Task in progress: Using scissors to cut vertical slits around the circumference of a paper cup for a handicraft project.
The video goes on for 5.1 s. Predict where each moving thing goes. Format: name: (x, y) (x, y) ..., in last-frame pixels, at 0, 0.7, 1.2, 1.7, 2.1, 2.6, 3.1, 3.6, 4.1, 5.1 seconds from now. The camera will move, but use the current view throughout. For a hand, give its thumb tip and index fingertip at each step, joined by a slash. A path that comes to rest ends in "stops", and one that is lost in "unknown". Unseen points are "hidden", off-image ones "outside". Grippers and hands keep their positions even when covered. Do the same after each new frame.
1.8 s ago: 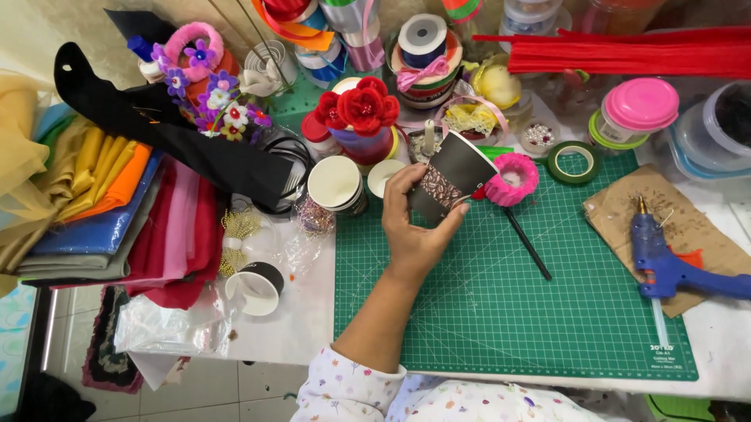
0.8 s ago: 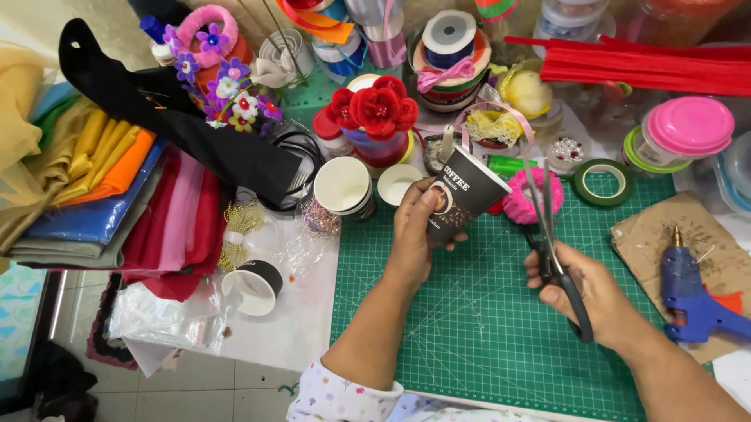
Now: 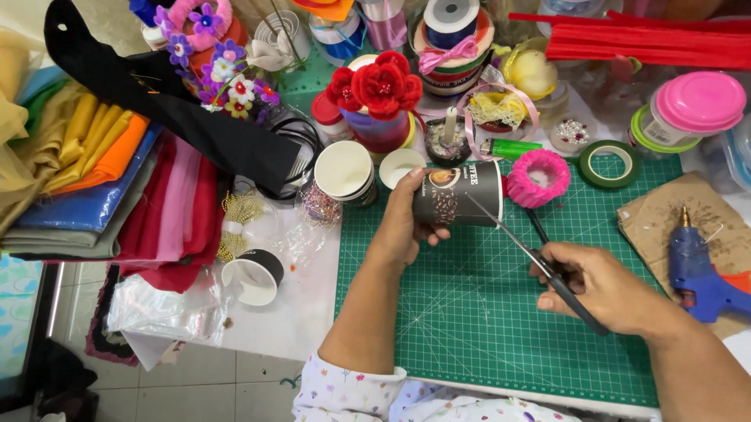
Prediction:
black printed paper coffee cup: (459, 193) (454, 189) (468, 194) (462, 192) (467, 196) (477, 191) (470, 190) (465, 188) (469, 193) (477, 184)
left hand: (418, 170)/(443, 178) (417, 171)/(430, 179) (443, 185)/(448, 170) (431, 188)/(440, 171) (435, 191)/(442, 172) (455, 203)/(443, 173) (443, 193)/(442, 172) (444, 190)/(439, 172) (446, 195)/(441, 174) (458, 199)/(443, 175)
right hand: (534, 303)/(537, 284) (521, 299)/(546, 304) (527, 299)/(542, 301) (524, 300)/(539, 306) (537, 309)/(536, 307) (532, 297)/(555, 299) (527, 298)/(549, 299) (522, 297)/(542, 302) (547, 305)/(540, 311) (530, 299)/(554, 297)

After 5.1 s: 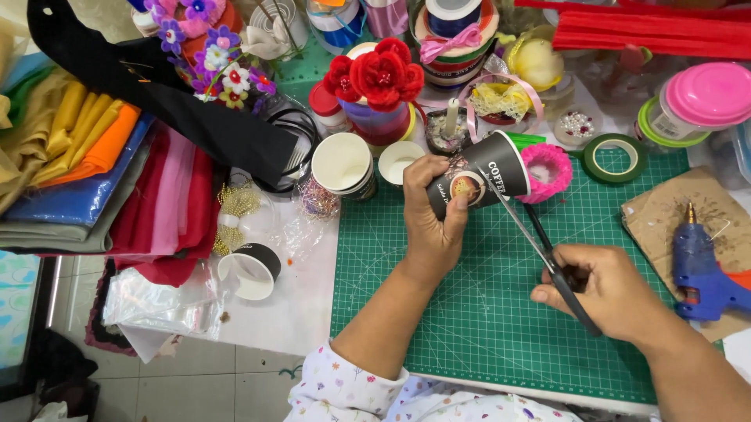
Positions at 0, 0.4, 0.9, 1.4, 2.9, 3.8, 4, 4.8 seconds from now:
right hand: (530, 295)/(555, 293) (529, 288)/(554, 289) (519, 289)/(567, 275) (518, 289)/(567, 279) (526, 300)/(539, 304) (529, 300)/(541, 302) stops

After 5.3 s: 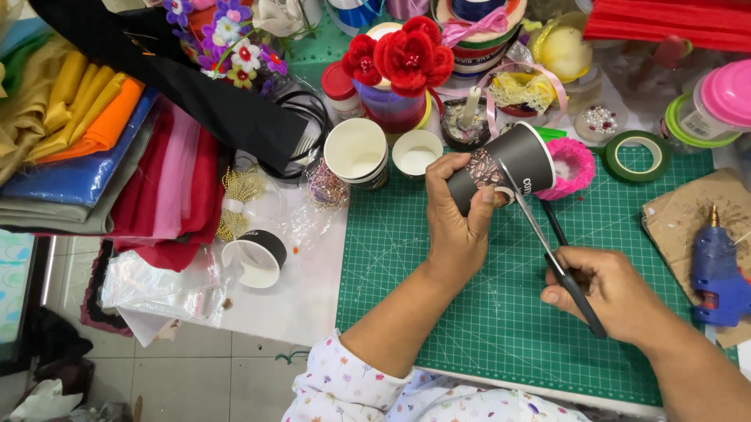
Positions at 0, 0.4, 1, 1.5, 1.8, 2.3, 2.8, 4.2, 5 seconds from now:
black printed paper coffee cup: (502, 166) (500, 166) (499, 166) (505, 157) (520, 122) (546, 97) (555, 107) (570, 109) (577, 106)
black-handled scissors: (550, 253) (549, 251) (546, 251) (547, 245) (558, 224) (562, 209) (560, 211) (567, 218) (573, 218)
left hand: (484, 190)/(466, 161) (484, 189)/(463, 160) (482, 188)/(462, 160) (482, 177)/(465, 148) (466, 105)/(483, 110) (499, 88)/(504, 82) (507, 100)/(514, 89) (527, 108)/(523, 94) (539, 117)/(533, 91)
right hand: (540, 295)/(555, 295) (536, 293)/(552, 297) (535, 292)/(548, 297) (536, 287)/(549, 290) (543, 262)/(584, 269) (545, 253)/(557, 259) (544, 260)/(552, 269) (552, 266)/(554, 274) (558, 265)/(560, 277)

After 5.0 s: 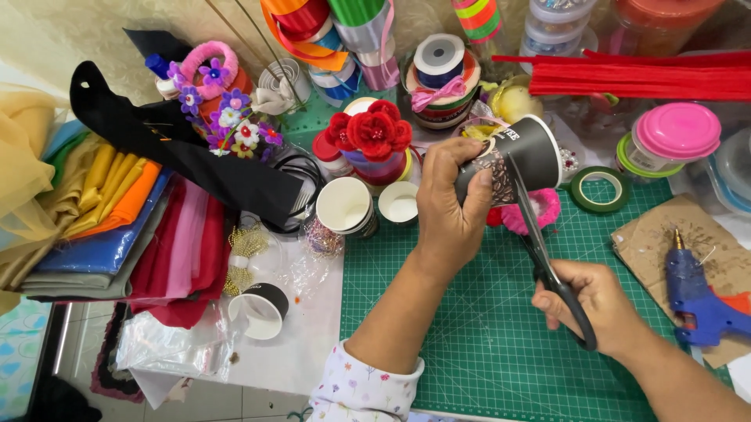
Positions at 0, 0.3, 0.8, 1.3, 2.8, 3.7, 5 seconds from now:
left hand: (484, 172)/(479, 151) (478, 168)/(473, 145) (466, 165)/(465, 153) (466, 166)/(463, 152) (460, 162)/(464, 152) (472, 168)/(471, 154) (482, 171)/(479, 154)

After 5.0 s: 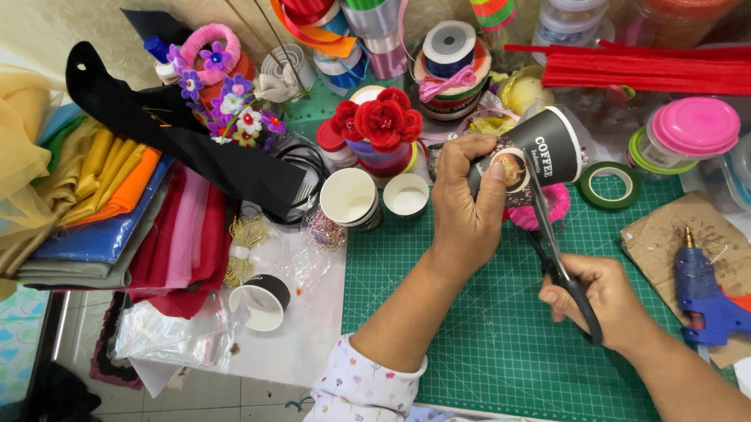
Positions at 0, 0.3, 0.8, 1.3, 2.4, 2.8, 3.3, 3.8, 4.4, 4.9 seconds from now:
left hand: (494, 164)/(491, 147) (496, 165)/(492, 148) (477, 157)/(477, 144) (488, 163)/(478, 142) (493, 164)/(480, 139) (480, 162)/(479, 146) (481, 161)/(479, 144) (490, 169)/(485, 149) (489, 171)/(486, 150) (483, 171)/(483, 152)

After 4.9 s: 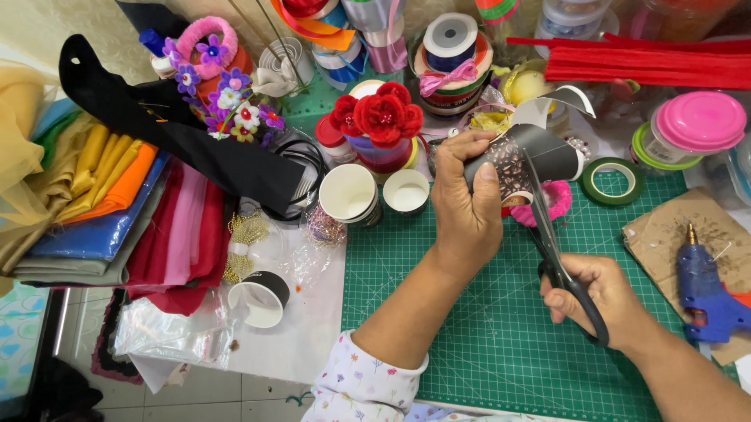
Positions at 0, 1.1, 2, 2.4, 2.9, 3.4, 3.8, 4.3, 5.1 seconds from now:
left hand: (484, 166)/(485, 148) (483, 167)/(486, 148) (487, 166)/(483, 146) (470, 155)/(481, 147) (473, 160)/(479, 147) (483, 161)/(488, 149) (482, 162)/(487, 149) (482, 162)/(487, 148) (489, 163)/(487, 147)

